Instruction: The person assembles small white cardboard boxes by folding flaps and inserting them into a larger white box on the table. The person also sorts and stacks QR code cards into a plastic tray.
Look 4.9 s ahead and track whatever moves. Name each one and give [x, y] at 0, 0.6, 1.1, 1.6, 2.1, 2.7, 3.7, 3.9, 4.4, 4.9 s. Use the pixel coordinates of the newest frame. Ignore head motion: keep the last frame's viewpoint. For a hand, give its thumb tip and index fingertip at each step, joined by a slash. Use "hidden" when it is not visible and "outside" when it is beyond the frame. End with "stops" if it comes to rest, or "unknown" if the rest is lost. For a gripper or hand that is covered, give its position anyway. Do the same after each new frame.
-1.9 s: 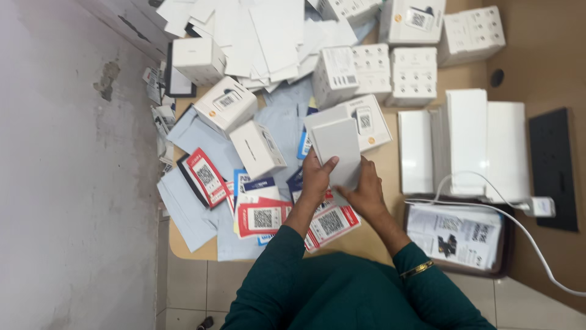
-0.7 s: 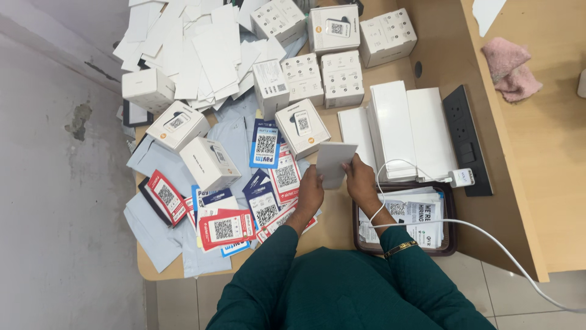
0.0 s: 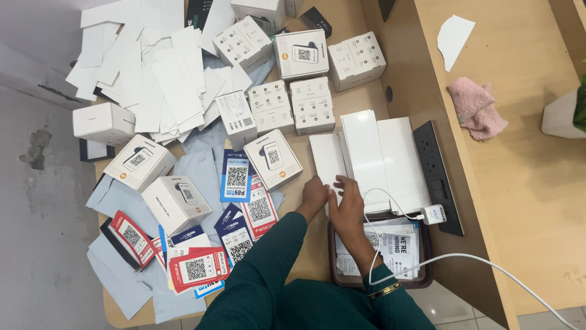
bunch of white cards: [328, 165] [322, 177] stops
bunch of white cards: [183, 81] [183, 81] [183, 81] [184, 81] [181, 88] [200, 177] [302, 216] [307, 217] [302, 223] [302, 222]
left hand: [329, 186]/[321, 184] [302, 205]/[296, 211] [197, 172]/[199, 166] [175, 120]/[161, 109] [191, 127]/[163, 124] [213, 206]/[208, 172] [305, 231]/[300, 193] [309, 226]/[303, 193] [306, 229]/[307, 196] [303, 238]/[308, 199]
right hand: [331, 191]/[338, 177] [302, 208]/[309, 193] [214, 156]/[226, 141] [187, 132]/[200, 104] [191, 141]/[213, 119] [225, 232]/[227, 200] [294, 224]/[301, 197] [295, 231]/[305, 200] [283, 243]/[290, 209] [288, 245]/[292, 215]

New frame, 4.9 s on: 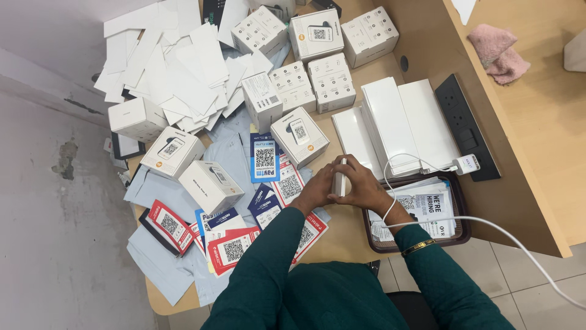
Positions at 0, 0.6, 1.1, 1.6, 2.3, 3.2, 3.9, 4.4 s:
bunch of white cards: [340, 179] [359, 174] [347, 143] stops
bunch of white cards: hidden hidden hidden hidden [184, 76] [184, 78] [199, 109] [235, 154]
left hand: [339, 200]/[341, 160] [346, 174]/[352, 174] [337, 142]/[334, 142] [353, 149]/[338, 144] [300, 162]/[300, 152] [210, 108]/[190, 104] [236, 141]/[219, 141] [261, 179]/[250, 165]
right hand: [330, 199]/[332, 169] [343, 188]/[367, 175] [365, 187]/[391, 161] [367, 174]/[376, 160] [299, 154]/[301, 144] [204, 87]/[212, 64] [229, 134]/[242, 118] [262, 178]/[265, 163]

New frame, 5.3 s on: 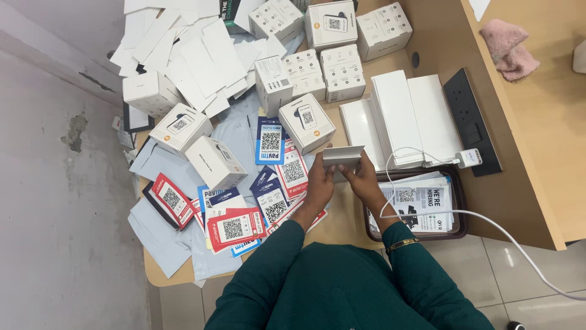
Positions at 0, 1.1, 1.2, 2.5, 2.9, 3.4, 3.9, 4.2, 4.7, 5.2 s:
bunch of white cards: [342, 159] [349, 172] [351, 176] [365, 132] stops
bunch of white cards: hidden hidden hidden [210, 58] [210, 58] [210, 58] [206, 59] [214, 56] [222, 65] [241, 104]
left hand: [334, 166]/[330, 146] [331, 162]/[343, 160] [336, 168]/[346, 164] [359, 154]/[353, 153] [354, 142]/[346, 145] [245, 122]/[243, 120] [223, 102]/[215, 93] [234, 98]/[215, 88] [252, 108]/[242, 101] [225, 116]/[243, 113]
right hand: [339, 166]/[346, 149] [348, 174]/[347, 169] [347, 181]/[348, 174] [381, 154]/[387, 144] [364, 143]/[368, 133] [271, 115]/[274, 108] [226, 89]/[246, 62] [234, 92]/[248, 63] [244, 87]/[255, 84] [262, 124]/[267, 121]

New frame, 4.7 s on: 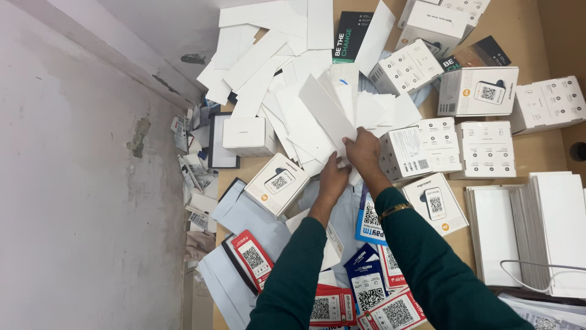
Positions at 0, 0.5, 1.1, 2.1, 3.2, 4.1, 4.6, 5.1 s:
bunch of white cards: [328, 115] [361, 183] [443, 278] [477, 234] [482, 231] stops
bunch of white cards: hidden hidden hidden hidden [334, 152] [330, 131] [335, 187] [377, 207]
bunch of white cards with blue handwriting on top: [344, 87] [344, 87] [344, 87] [344, 87] [344, 87] [344, 87] [344, 87] [328, 110]
left hand: [349, 166]/[335, 151] [337, 191]/[347, 180] [488, 325]/[475, 265] [455, 240]/[450, 227] [430, 248]/[430, 242] [333, 164]/[315, 151] [319, 168]/[295, 170] [330, 148]/[318, 127]
right hand: [344, 140]/[357, 137] [376, 206]/[376, 196] [459, 266]/[428, 256] [484, 259]/[476, 252] [431, 259]/[443, 242] [335, 156]/[351, 146] [341, 187]/[348, 187] [384, 213]/[391, 218]

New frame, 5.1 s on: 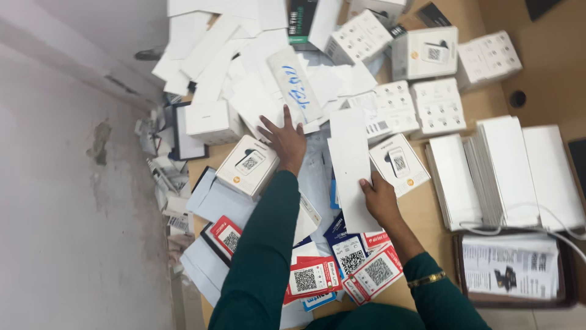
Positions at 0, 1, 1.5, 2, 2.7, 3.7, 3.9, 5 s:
bunch of white cards: [353, 171] [363, 156] [376, 179] [386, 217] [439, 236] [420, 183] [435, 179] [444, 183]
left hand: [302, 125]/[287, 106] [308, 133]/[269, 133] [327, 187]/[308, 182] [389, 234]/[373, 220] [430, 234]/[437, 224] [406, 188]/[396, 183] [418, 181]/[406, 177] [315, 158]/[309, 149]
right hand: [362, 179]/[369, 183] [369, 168]/[372, 170] [382, 190]/[381, 188] [400, 229]/[399, 212] [436, 236]/[439, 225] [454, 214]/[475, 195] [464, 219]/[474, 203] [334, 156]/[337, 140]

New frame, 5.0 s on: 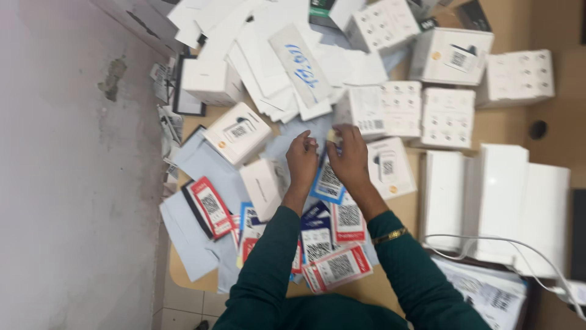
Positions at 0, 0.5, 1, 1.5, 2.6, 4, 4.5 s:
bunch of white cards with blue handwriting on top: [299, 66] [288, 55] [297, 67] [303, 86] [316, 121] [401, 218] [403, 232]
left hand: [312, 141]/[309, 131] [278, 84]/[266, 63] [291, 91]/[285, 77] [295, 90]/[257, 83] [302, 118]/[271, 111] [381, 223]/[379, 200] [388, 233]/[384, 211]
right hand: [329, 143]/[336, 127] [289, 115]/[305, 81] [286, 120]/[306, 95] [292, 139]/[312, 113] [307, 165]/[325, 144] [394, 227]/[405, 214] [406, 233]/[411, 226]

